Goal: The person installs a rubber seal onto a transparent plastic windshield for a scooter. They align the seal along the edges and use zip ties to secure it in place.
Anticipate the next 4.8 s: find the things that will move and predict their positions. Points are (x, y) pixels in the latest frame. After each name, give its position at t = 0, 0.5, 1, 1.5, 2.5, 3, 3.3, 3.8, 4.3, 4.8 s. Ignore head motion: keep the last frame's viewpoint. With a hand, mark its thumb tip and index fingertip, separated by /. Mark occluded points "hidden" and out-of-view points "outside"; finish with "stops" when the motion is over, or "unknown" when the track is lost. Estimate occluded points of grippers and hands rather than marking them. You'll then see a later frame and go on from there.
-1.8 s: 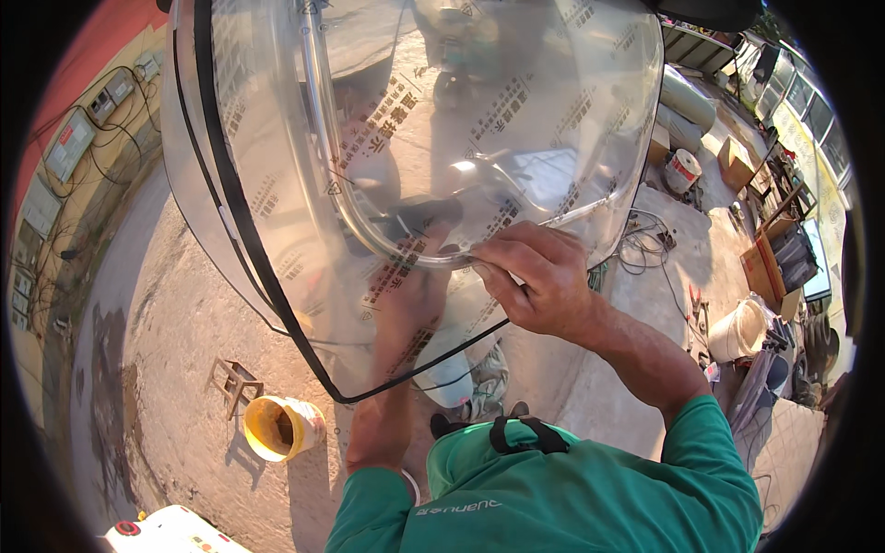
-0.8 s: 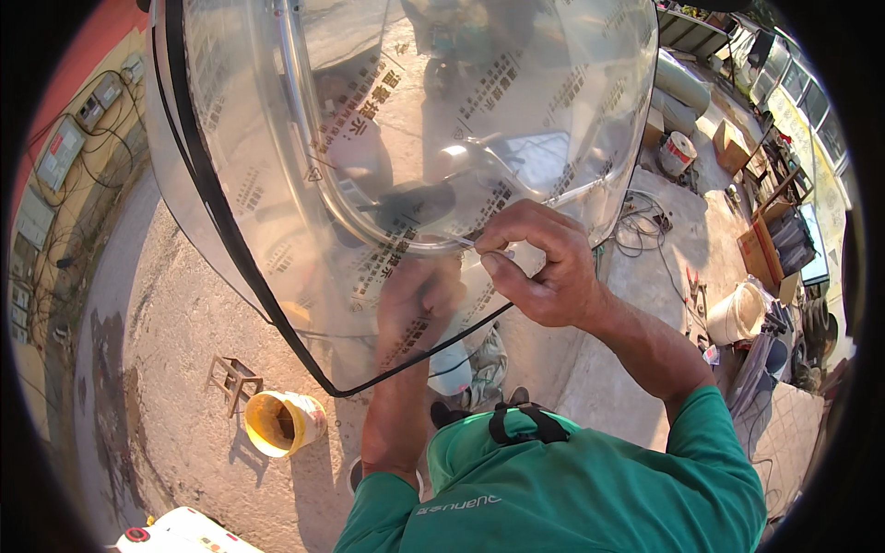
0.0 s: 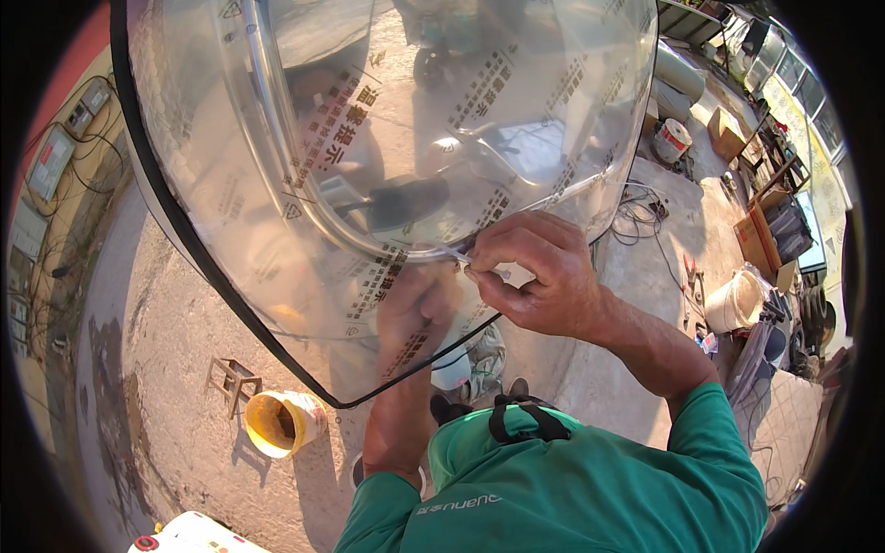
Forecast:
clear plastic windshield with black edge seal: (387, 145) (387, 143) (386, 138) (391, 143) (409, 129) (432, 105) (453, 109) (467, 105) (463, 108) (455, 116)
left hand: (423, 264)/(438, 251) (429, 262)/(442, 240) (429, 264)/(445, 240) (427, 266)/(440, 240) (460, 293)/(448, 272) (458, 271)/(446, 270) (454, 275)/(454, 270) (454, 279)/(455, 276) (457, 276)/(462, 266) (459, 281)/(466, 270)
right hand: (483, 269)/(489, 265) (478, 269)/(487, 264) (467, 269)/(470, 256) (465, 266)/(465, 260) (478, 264)/(482, 258) (480, 274)/(481, 258) (497, 280)/(488, 266) (494, 261)/(483, 252) stops

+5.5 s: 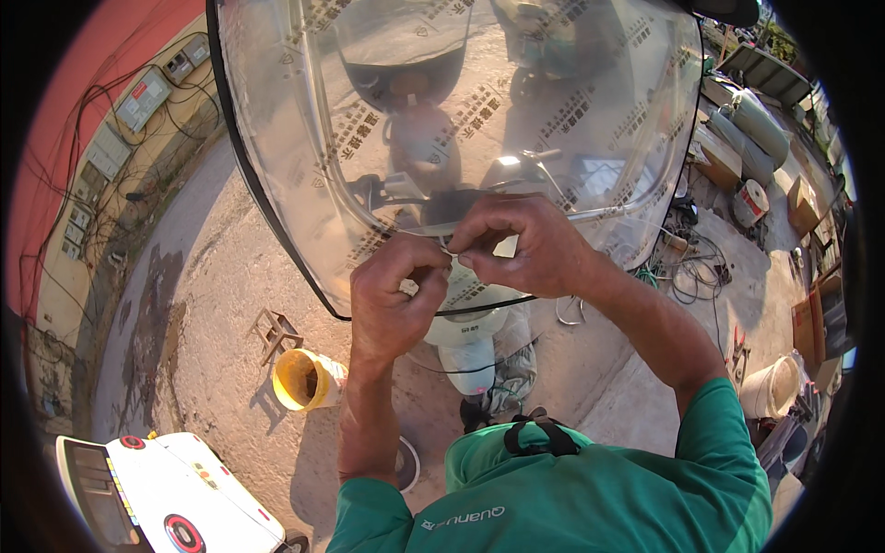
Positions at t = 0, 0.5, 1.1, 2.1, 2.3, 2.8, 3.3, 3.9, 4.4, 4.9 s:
left hand: (438, 271)/(442, 261) (440, 274)/(440, 263) (436, 271)/(436, 261) (434, 268)/(434, 258) (435, 266)/(435, 258) (435, 263)/(435, 258) (435, 265)/(432, 256) (446, 264)/(432, 245) (458, 258)/(446, 246) (447, 257)/(441, 247)
right hand: (472, 259)/(457, 247) (479, 263)/(463, 250) (462, 251)/(462, 239) (457, 250)/(466, 243) (458, 249)/(467, 242) (454, 250)/(465, 243) (455, 256)/(462, 251) (451, 253)/(458, 247) (463, 242)/(476, 243) (477, 251)/(489, 244)

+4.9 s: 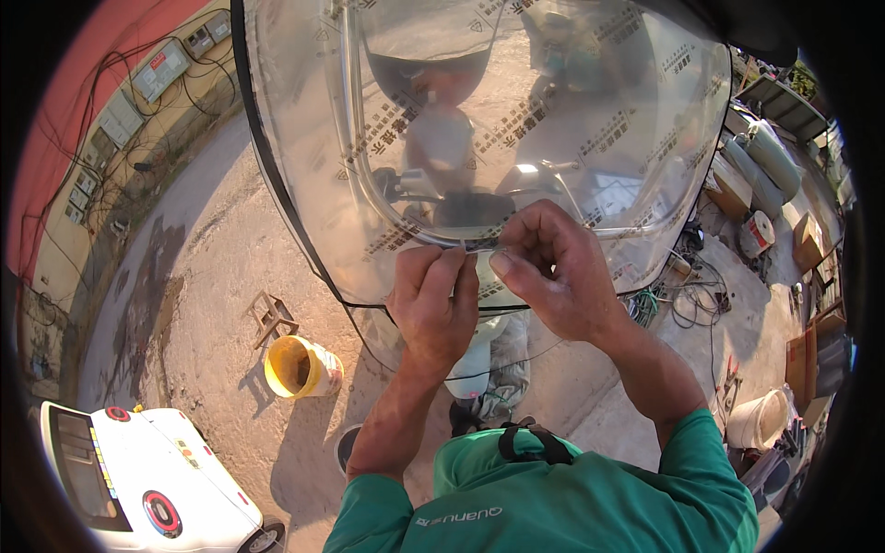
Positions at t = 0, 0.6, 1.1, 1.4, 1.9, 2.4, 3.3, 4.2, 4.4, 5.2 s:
clear plastic windshield with black edge seal: (477, 138) (481, 151) (470, 149) (460, 152) (449, 157) (448, 154) (446, 155) (445, 143) (442, 142) (490, 132)
white zip tie: (478, 250) (470, 259) (481, 249) (477, 230) (465, 273) (483, 238) (482, 237) (465, 272) (476, 270) (654, 244)
left hand: (465, 261)/(461, 251) (435, 285)/(422, 272) (357, 258)/(331, 232) (350, 260)/(344, 243) (350, 257)/(347, 255) (350, 256)/(347, 252) (350, 253)/(344, 249) (352, 257)/(346, 252) (348, 260)/(349, 255) (284, 244)/(263, 197)
right hand: (501, 260)/(512, 254) (480, 272)/(490, 262) (478, 261)/(490, 257) (468, 237)/(485, 233) (459, 286)/(467, 286) (483, 233)/(482, 235) (476, 237)/(476, 240) (458, 290)/(466, 284) (489, 291)/(499, 286) (621, 299)/(620, 298)

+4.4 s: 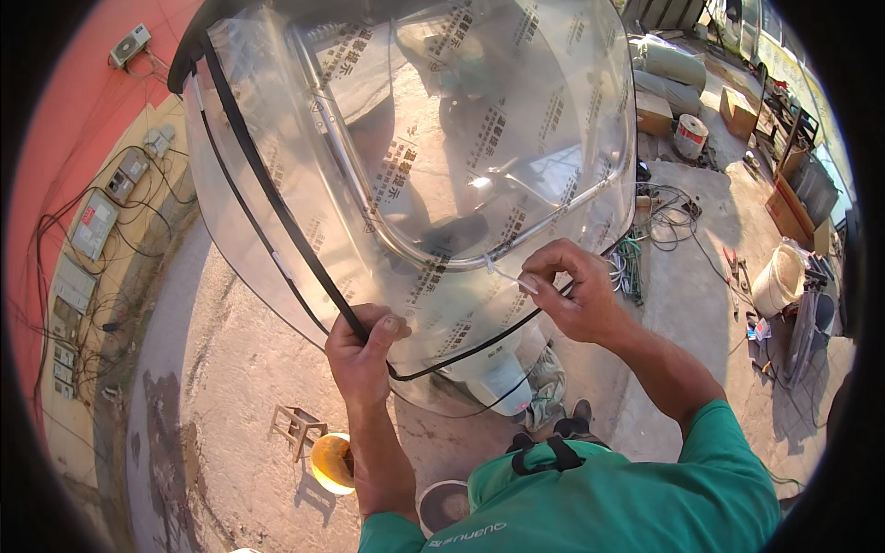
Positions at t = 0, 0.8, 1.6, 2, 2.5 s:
clear plastic windshield with black edge seal: (426, 177) (458, 155) (541, 100) (552, 92) (547, 95)
white zip tie: (503, 274) (625, 183) stops
left hand: (388, 316)/(384, 313) (343, 311)/(305, 273) (568, 179)/(559, 139) (560, 175)/(546, 141) (302, 177)/(242, 188)
right hand: (526, 283)/(532, 274) (624, 239)/(622, 239) (615, 74)/(600, 76) (614, 70)/(612, 78) (618, 70)/(615, 76)

